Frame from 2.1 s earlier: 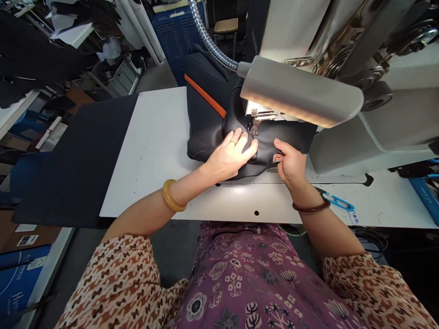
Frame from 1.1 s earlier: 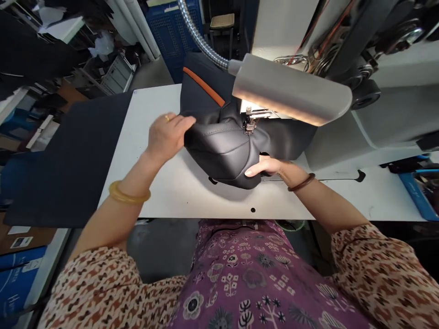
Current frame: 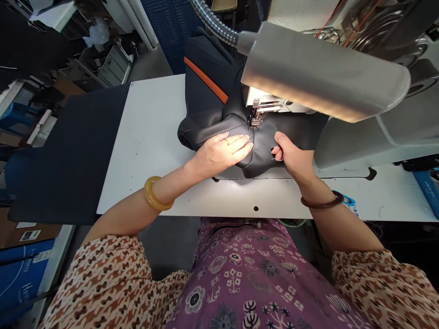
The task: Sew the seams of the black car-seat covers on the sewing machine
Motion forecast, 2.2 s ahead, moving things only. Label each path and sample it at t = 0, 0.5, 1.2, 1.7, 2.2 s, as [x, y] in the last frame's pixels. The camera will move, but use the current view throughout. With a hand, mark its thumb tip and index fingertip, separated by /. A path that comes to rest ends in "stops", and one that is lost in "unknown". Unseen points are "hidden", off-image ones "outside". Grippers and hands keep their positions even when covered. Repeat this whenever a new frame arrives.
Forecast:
left hand: [235, 147]/[250, 146] [231, 140]/[247, 139] [227, 138]/[248, 137] [189, 143]/[183, 133] [189, 137]/[183, 130]
right hand: [274, 133]/[277, 148] [273, 123]/[278, 140] [275, 114]/[279, 126] [294, 151]/[293, 148] [250, 199]/[251, 197]

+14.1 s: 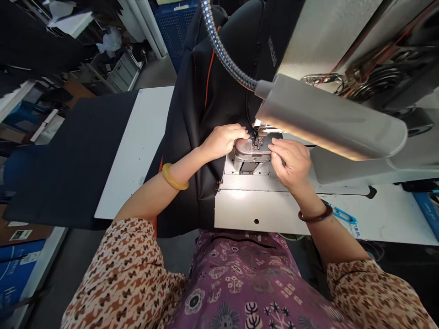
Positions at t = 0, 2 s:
large black seat cover with orange piping: [206, 110] [212, 160]
left hand: [241, 134]/[248, 140] [237, 119]/[237, 119]
right hand: [276, 152]/[268, 151] [237, 97]/[256, 85]

